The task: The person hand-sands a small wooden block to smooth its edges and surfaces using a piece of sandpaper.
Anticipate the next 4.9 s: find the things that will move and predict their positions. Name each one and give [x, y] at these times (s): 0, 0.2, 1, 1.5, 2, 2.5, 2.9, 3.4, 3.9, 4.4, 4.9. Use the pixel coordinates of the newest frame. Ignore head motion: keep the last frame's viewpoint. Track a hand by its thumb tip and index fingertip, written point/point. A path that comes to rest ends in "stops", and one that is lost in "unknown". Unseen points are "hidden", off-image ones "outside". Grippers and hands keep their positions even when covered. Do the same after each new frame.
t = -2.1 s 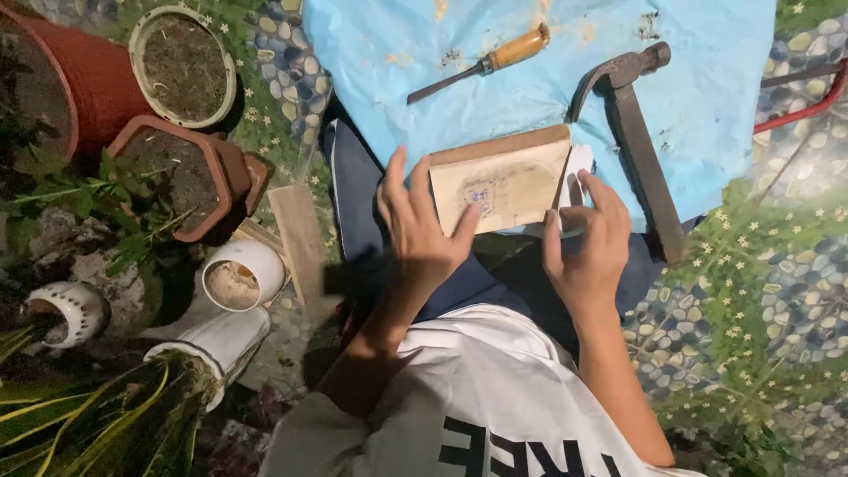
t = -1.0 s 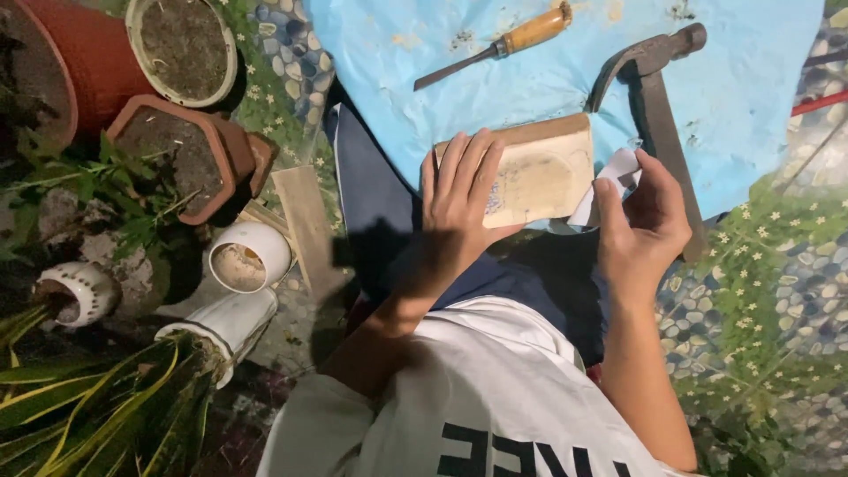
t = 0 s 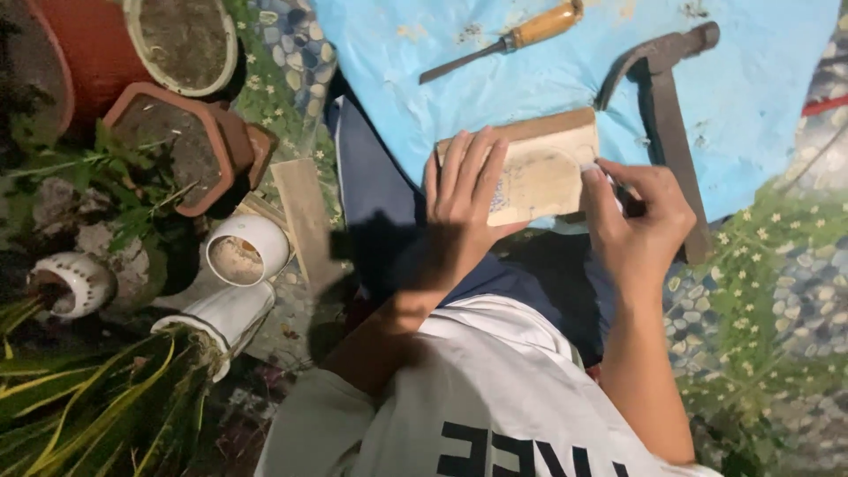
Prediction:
folded piece of sandpaper: [596, 175] [594, 171] [607, 189] [606, 174] [606, 176] [612, 202] [613, 199] [606, 191] [615, 207] [615, 205] [614, 198]
right hand: [588, 176]/[603, 165] [588, 162]/[599, 154] [588, 180]/[594, 176] [594, 162]/[597, 162] [599, 161]/[598, 167] [598, 183]/[599, 185] [600, 174]/[599, 182] [597, 176]/[596, 181] [601, 183]/[602, 193] [600, 187]/[601, 191] [598, 178]/[599, 186]

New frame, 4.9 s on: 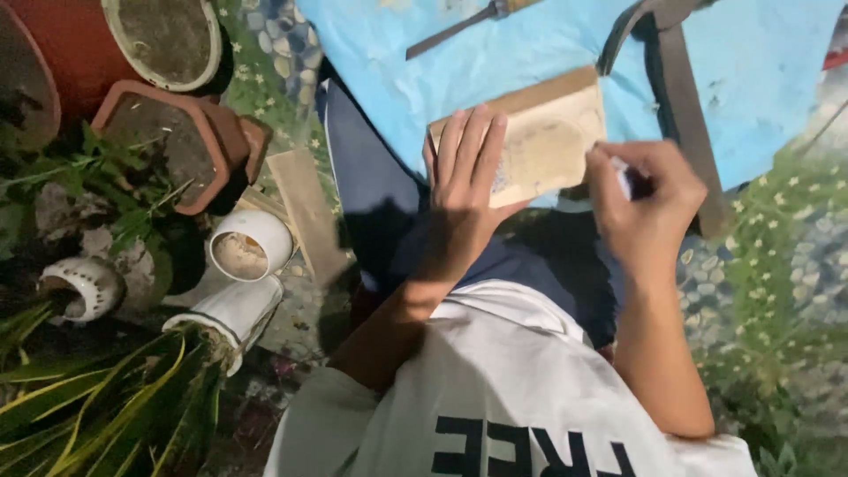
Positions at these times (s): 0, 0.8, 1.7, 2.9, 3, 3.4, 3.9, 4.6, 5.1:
small wooden block with oval marking: [519, 140] [520, 141] [520, 141] [527, 155] [529, 155] [529, 182] [505, 195] [499, 237] [495, 229]
folded piece of sandpaper: [619, 170] [624, 148] [627, 143] [618, 174] [613, 182] [588, 215] [564, 228] [575, 254] [565, 272]
left hand: [535, 185]/[500, 121] [528, 192]/[500, 122] [528, 190]/[501, 122] [534, 204]/[512, 113] [552, 204]/[507, 107] [536, 225]/[505, 144] [470, 221]/[424, 193] [473, 265]/[464, 222] [492, 258]/[487, 228]
right hand: [601, 149]/[602, 158] [614, 132]/[619, 139] [613, 130]/[614, 134] [605, 153]/[617, 148] [611, 152]/[614, 151] [597, 186]/[599, 183] [584, 202]/[599, 196] [571, 240]/[587, 227] [553, 263]/[569, 252]

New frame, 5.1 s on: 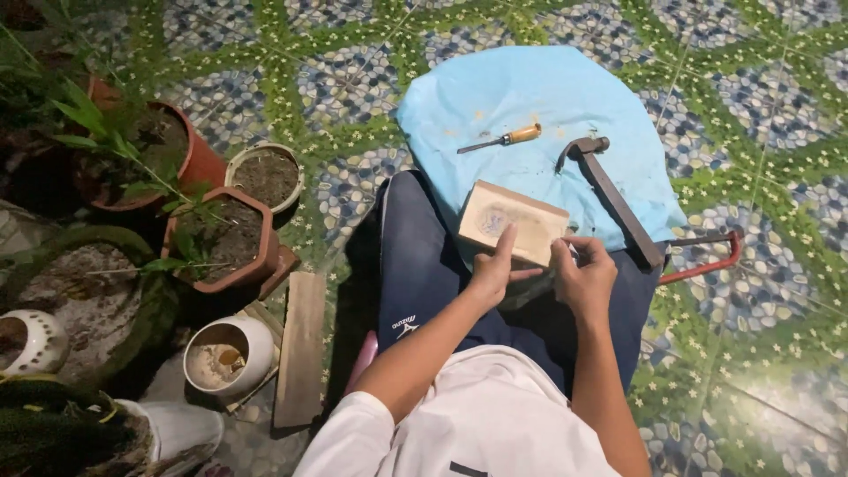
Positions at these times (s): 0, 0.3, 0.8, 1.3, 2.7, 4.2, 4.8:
small wooden block with oval marking: [513, 224] [514, 234] [512, 237] [511, 237] [502, 237] [505, 242] [509, 239]
folded piece of sandpaper: [566, 254] [560, 258] [553, 261] [552, 249] [541, 243] stops
left hand: [516, 218]/[501, 253] [517, 233]/[507, 262] [522, 243]/[509, 271] [522, 249]/[510, 272] [500, 235]/[485, 248] [506, 242]/[488, 249] [508, 244]/[492, 247]
right hand: [557, 241]/[566, 240] [554, 245]/[561, 244] [551, 244]/[555, 245] [544, 233]/[544, 227] [533, 236]/[527, 223] [525, 232]/[523, 228] [529, 237]/[526, 233]

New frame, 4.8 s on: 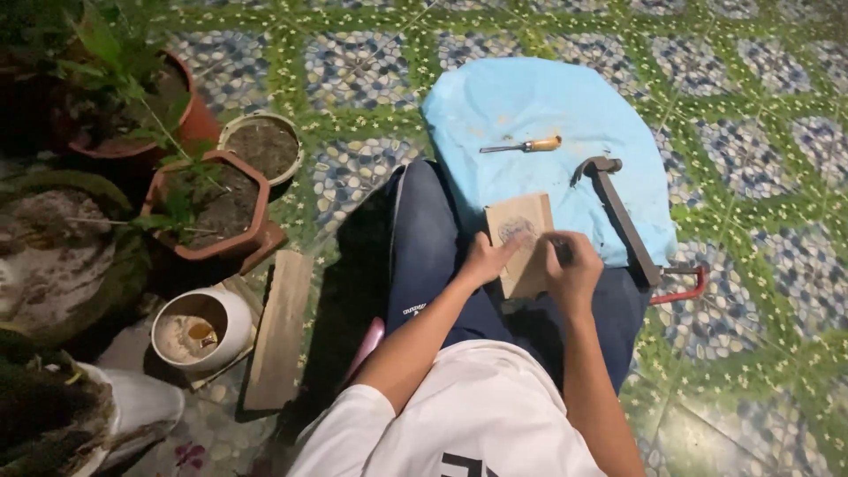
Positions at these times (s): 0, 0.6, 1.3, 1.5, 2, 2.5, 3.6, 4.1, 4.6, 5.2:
folded piece of sandpaper: [558, 252] [557, 253] [556, 248] [558, 264] [555, 253] [554, 242] [562, 263] [556, 251] [573, 272] [563, 295]
left hand: [522, 246]/[503, 248] [523, 247]/[500, 248] [524, 241]/[495, 243] [525, 241]/[494, 246] [521, 261]/[502, 249] [532, 245]/[505, 253] [522, 240]/[492, 248] [520, 235]/[496, 246] [523, 238]/[501, 259] [526, 242]/[513, 271]
right hand: [548, 241]/[547, 237] [546, 245]/[546, 239] [546, 237]/[544, 232] [547, 254]/[549, 250] [547, 240]/[549, 237] [544, 230]/[544, 226] [551, 253]/[552, 248] [547, 241]/[549, 238] [568, 262]/[574, 261] [557, 281]/[562, 282]

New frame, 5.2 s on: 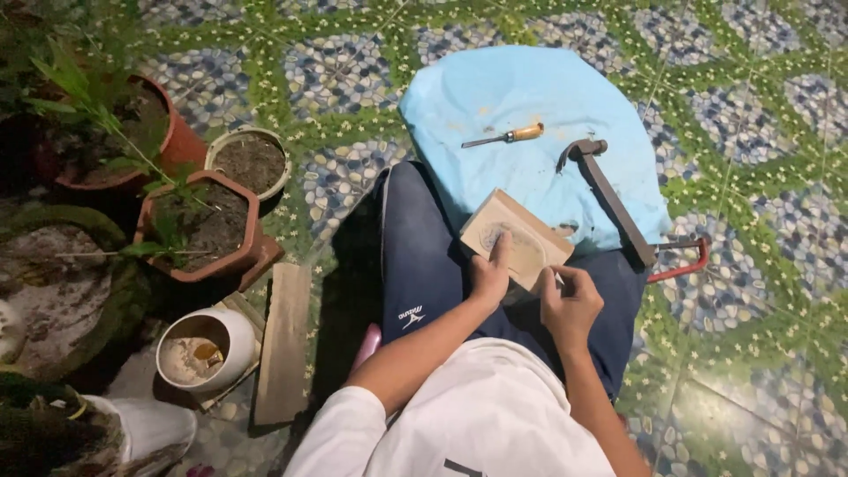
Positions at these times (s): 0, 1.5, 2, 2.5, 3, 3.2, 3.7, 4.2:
left hand: [512, 234]/[505, 263] [544, 247]/[525, 251] [544, 243]/[526, 263] [544, 232]/[525, 253] stops

